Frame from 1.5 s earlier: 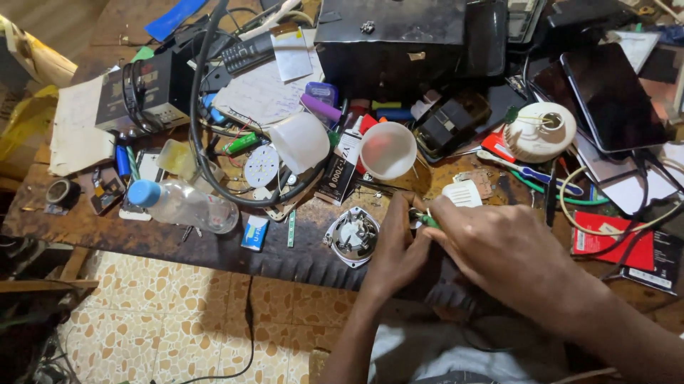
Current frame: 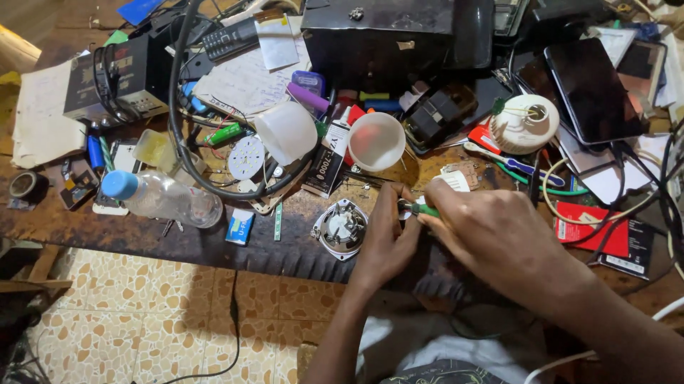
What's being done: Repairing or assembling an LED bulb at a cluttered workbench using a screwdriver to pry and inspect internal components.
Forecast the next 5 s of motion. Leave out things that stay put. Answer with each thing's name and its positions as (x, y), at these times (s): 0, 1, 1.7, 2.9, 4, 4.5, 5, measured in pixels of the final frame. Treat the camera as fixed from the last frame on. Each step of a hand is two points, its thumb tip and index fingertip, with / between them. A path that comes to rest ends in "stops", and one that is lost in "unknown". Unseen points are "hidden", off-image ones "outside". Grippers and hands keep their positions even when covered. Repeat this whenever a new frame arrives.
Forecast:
green-handled screwdriver: (425, 210) (415, 209) (427, 211) (446, 224) (456, 170) stops
white LED bulb with loose base cap: (451, 186) (448, 186) (448, 184) (441, 195) (448, 203) (456, 193) (443, 213)
left hand: (415, 211)/(411, 203) (416, 218)/(412, 203) (414, 214)/(413, 202) (408, 216)/(406, 198) (416, 208)/(410, 195) (420, 230)/(422, 194) (383, 206)/(406, 192)
right hand: (425, 223)/(440, 206) (435, 226)/(413, 195) (425, 222)/(442, 208) (444, 229)/(447, 210) (482, 175)/(459, 170) (443, 212)/(444, 155) (438, 226)/(428, 183)

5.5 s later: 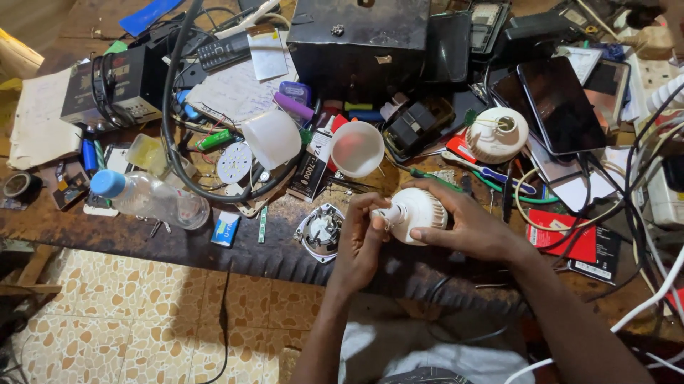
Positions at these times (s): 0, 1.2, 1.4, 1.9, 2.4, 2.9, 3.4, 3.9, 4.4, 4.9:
left hand: (376, 218)/(385, 199) (353, 212)/(377, 195) (353, 211)/(377, 194) (360, 194)/(381, 183) (369, 198)/(387, 183) (367, 203)/(385, 187) (364, 200)/(385, 187) (357, 204)/(375, 187) (378, 215)/(396, 205) (381, 219)/(402, 206)
right hand: (412, 233)/(405, 186) (411, 252)/(403, 185) (411, 249)/(407, 179) (407, 242)/(430, 166) (409, 247)/(421, 173) (409, 246)/(418, 174) (409, 244)/(418, 174) (413, 244)/(420, 179) (588, 160)/(600, 163) (572, 160)/(587, 167)

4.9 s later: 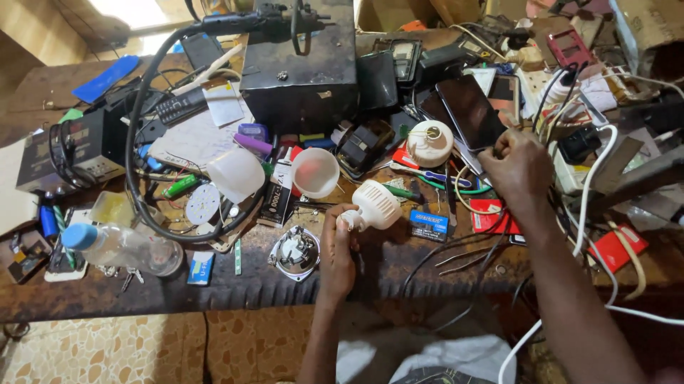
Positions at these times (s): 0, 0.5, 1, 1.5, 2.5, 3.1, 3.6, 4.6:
black smartphone: (470, 112) (468, 112) (478, 101) (491, 89) (490, 88) (489, 88) (491, 87) (496, 85)
right hand: (488, 152)/(501, 156) (461, 151)/(473, 139) (477, 129)/(472, 122) (448, 137)/(473, 108) (450, 141)/(472, 111) (447, 138)/(473, 105) (448, 138)/(480, 114) (406, 222)/(401, 218)

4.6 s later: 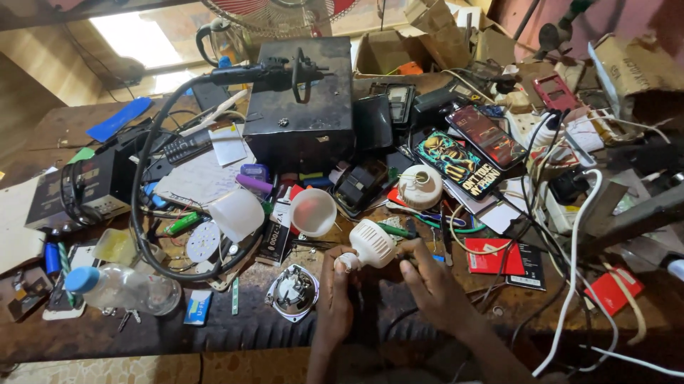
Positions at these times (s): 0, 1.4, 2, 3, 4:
left hand: (338, 264)/(357, 256) (345, 261)/(358, 251) (343, 263)/(357, 253) (354, 277)/(356, 248) (356, 262)/(366, 249)
right hand: (404, 264)/(399, 260) (397, 260)/(391, 250) (397, 259)/(391, 250) (394, 261)/(390, 250) (394, 262)/(381, 241)

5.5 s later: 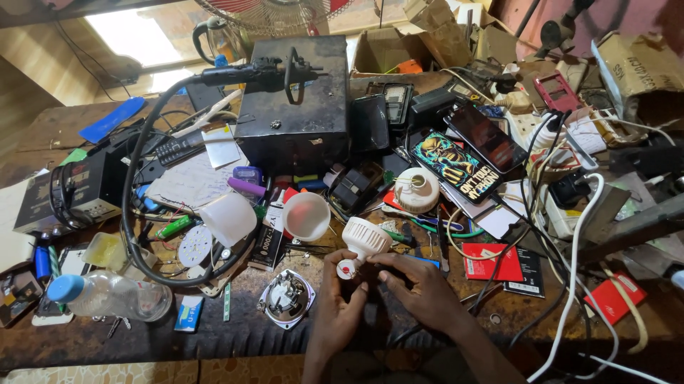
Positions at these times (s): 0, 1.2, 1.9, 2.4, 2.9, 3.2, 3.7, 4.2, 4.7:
left hand: (363, 285)/(356, 257) (353, 292)/(356, 258) (360, 294)/(358, 258) (362, 287)/(358, 257) (361, 289)/(358, 257) (357, 293)/(359, 257) (374, 294)/(359, 256) (382, 297)/(359, 253) (348, 286)/(355, 255)

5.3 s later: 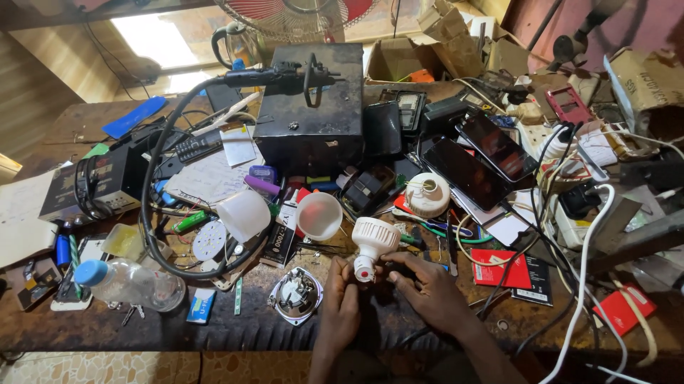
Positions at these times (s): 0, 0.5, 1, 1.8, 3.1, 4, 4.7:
left hand: (353, 283)/(354, 281) (354, 285)/(348, 284) (362, 289)/(354, 276) (368, 278)/(362, 253) (358, 290)/(353, 281) (363, 280)/(367, 269) (365, 274)/(362, 275)
right hand: (391, 275)/(381, 259) (391, 275)/(384, 258) (391, 276)/(383, 259) (389, 276)/(380, 260) (390, 276)/(381, 260) (394, 277)/(387, 271) (398, 278)/(400, 244)

